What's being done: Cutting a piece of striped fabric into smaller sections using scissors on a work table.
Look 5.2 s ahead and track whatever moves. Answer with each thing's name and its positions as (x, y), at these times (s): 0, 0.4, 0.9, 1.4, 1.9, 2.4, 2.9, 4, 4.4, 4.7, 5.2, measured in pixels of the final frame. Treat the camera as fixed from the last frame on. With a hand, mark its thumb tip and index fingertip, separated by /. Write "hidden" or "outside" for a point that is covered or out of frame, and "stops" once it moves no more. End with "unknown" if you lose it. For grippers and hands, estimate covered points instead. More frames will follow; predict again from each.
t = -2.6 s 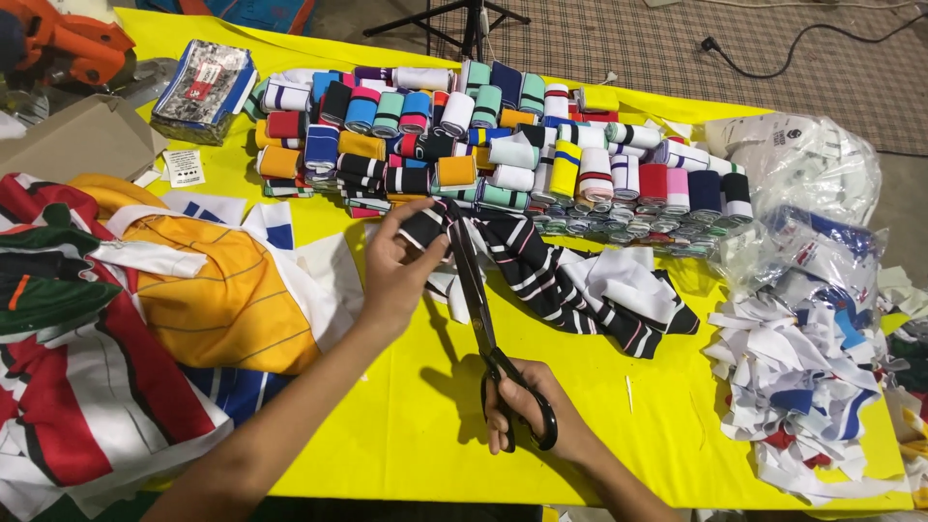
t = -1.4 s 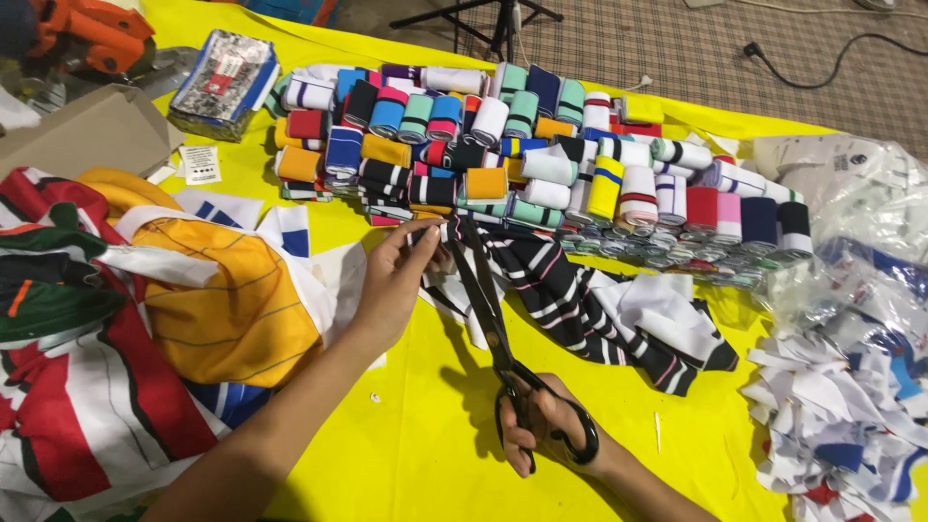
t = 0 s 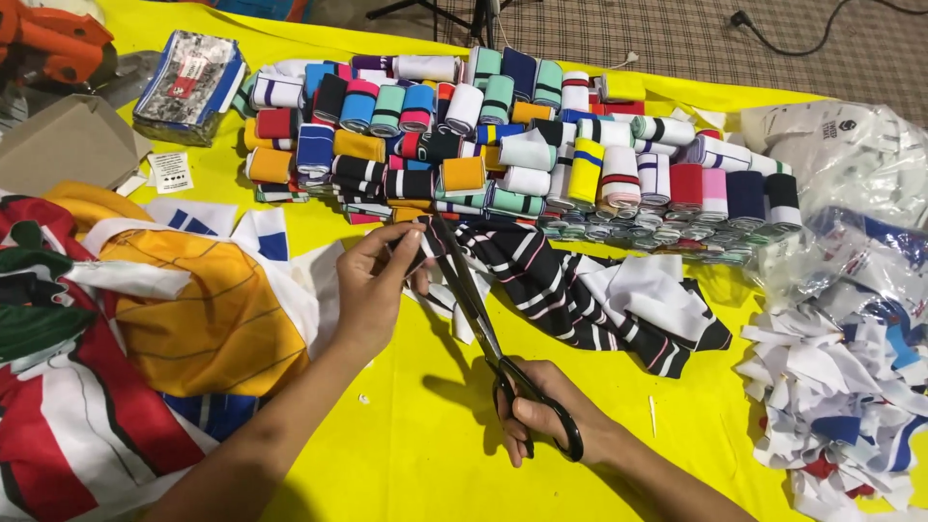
black tailor scissors: (490, 349) (490, 354) (499, 350) (497, 348) (496, 346) (492, 339) (490, 329) (493, 340) stops
left hand: (418, 239)/(424, 225) (434, 256)/(431, 243) (444, 269)/(434, 232) (433, 257)/(433, 240) (446, 267)/(439, 239) (447, 256)/(409, 214) (445, 240)/(440, 229) (452, 260)/(440, 231) stops
right hand: (513, 402)/(508, 420) (513, 405)/(511, 432) (524, 405)/(518, 423) (515, 406)/(511, 417) (512, 406)/(509, 416) (501, 395)/(508, 409) (497, 380)/(511, 408) (507, 395)/(506, 407) stops

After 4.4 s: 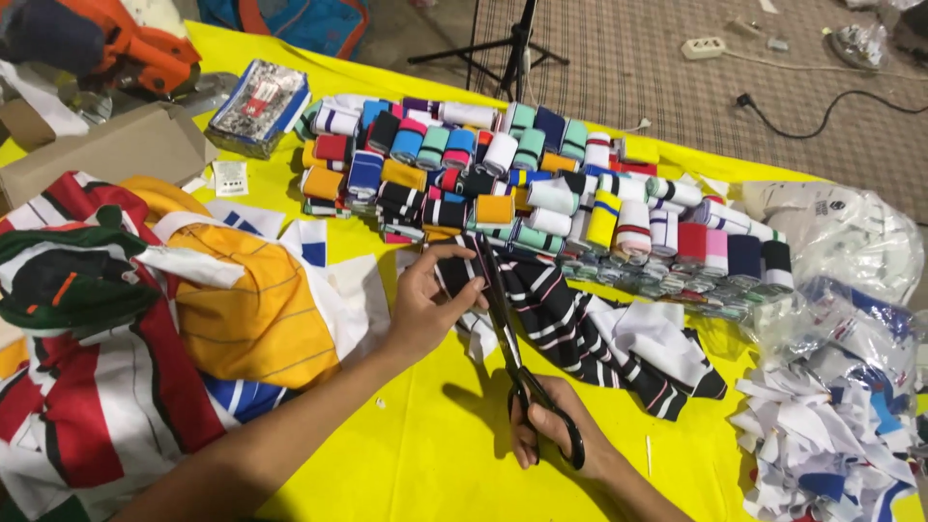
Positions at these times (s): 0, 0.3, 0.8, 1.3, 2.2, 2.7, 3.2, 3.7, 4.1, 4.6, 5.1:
left hand: (482, 283)/(476, 261) (481, 281)/(475, 258) (484, 283)/(481, 257) (484, 289)/(457, 242) (482, 288)/(454, 245) (484, 287)/(458, 244) (483, 288)/(457, 246) (483, 288)/(459, 245) (483, 285)/(455, 242) (475, 279)/(444, 235) (457, 257)/(449, 265)

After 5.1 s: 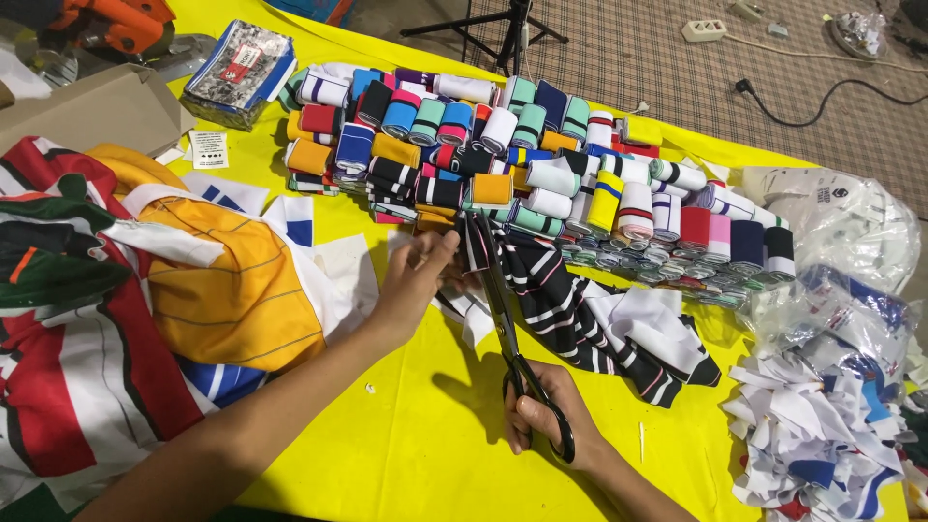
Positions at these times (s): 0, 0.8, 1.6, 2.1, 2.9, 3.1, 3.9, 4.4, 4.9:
left hand: (452, 241)/(443, 249) (457, 242)/(450, 223) (470, 263)/(457, 214) (468, 262)/(456, 210) (471, 265)/(456, 210) stops
right hand: (516, 400)/(512, 414) (513, 406)/(509, 417) (537, 401)/(509, 421) (535, 406)/(508, 421) (525, 406)/(511, 422) (523, 407)/(511, 422) (518, 400)/(517, 429) (515, 400)/(518, 427) (528, 410)/(513, 422)

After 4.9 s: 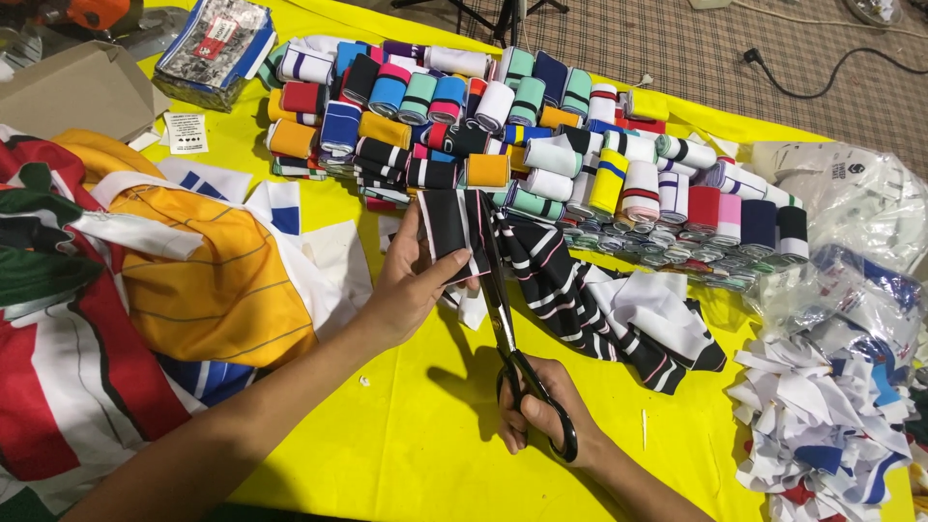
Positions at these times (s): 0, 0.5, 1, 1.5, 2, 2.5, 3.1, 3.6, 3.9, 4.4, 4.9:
left hand: (466, 256)/(447, 193) (466, 243)/(468, 228) (461, 249)/(463, 224) (461, 260)/(441, 196) (460, 267)/(472, 212) (468, 268)/(457, 192) stops

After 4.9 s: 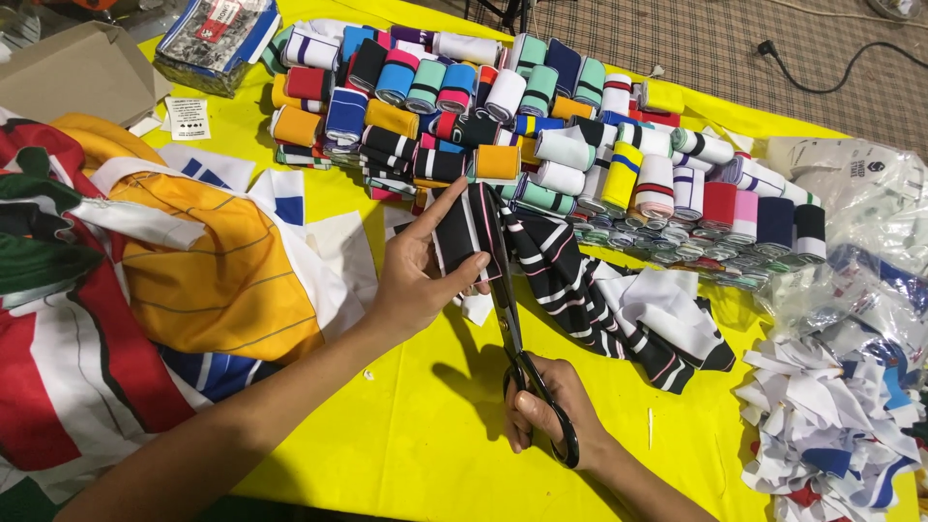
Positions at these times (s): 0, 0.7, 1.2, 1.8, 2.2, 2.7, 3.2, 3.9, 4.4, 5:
left hand: (486, 261)/(465, 182) (487, 261)/(466, 184) (488, 264)/(465, 185) (489, 265)/(469, 185) (492, 268)/(471, 186) (492, 271)/(472, 187) (494, 270)/(472, 188) (494, 277)/(473, 189) stops
right hand: (516, 393)/(513, 416) (512, 391)/(514, 418) (520, 392)/(512, 414) (512, 388)/(509, 416) (521, 395)/(510, 416) (518, 388)/(512, 411) (516, 385)/(513, 414) (534, 395)/(515, 406) (530, 392)/(520, 407) (522, 386)/(521, 413)

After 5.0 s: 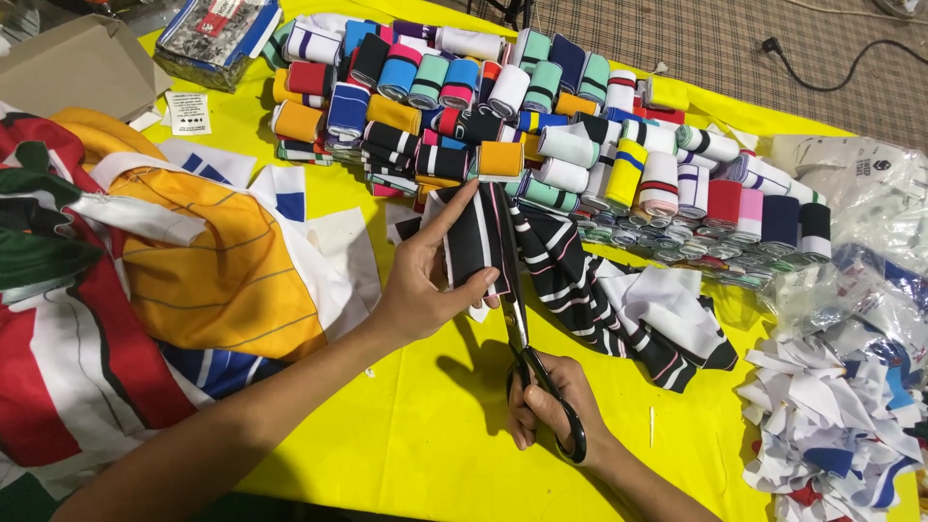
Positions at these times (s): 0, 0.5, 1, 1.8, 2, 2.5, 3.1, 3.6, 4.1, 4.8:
black tailor scissors: (518, 334) (517, 333) (517, 333) (565, 304) (588, 288) (599, 283) (592, 282) (603, 277) (601, 277) (619, 287)
black striped fabric: (567, 281) (568, 283) (570, 283) (549, 279) (544, 281) (548, 281) (548, 284) (548, 285) (550, 279) (544, 284)
left hand: (496, 279)/(476, 187) (495, 277)/(476, 183) (489, 269)/(469, 178) (480, 260)/(476, 211) (516, 320)/(521, 269) (519, 323)/(536, 303) (518, 324)/(528, 283) (515, 325)/(540, 308) (503, 303)/(512, 275) (520, 343)/(545, 290)
right hand: (525, 387)/(523, 414) (529, 389)/(523, 407) (538, 396)/(520, 408) (553, 364)/(540, 367) (528, 351)/(550, 356) (531, 338)/(559, 343) (526, 344)/(545, 342) (543, 333)/(562, 325) (550, 343)/(568, 340) (546, 339)/(566, 343)

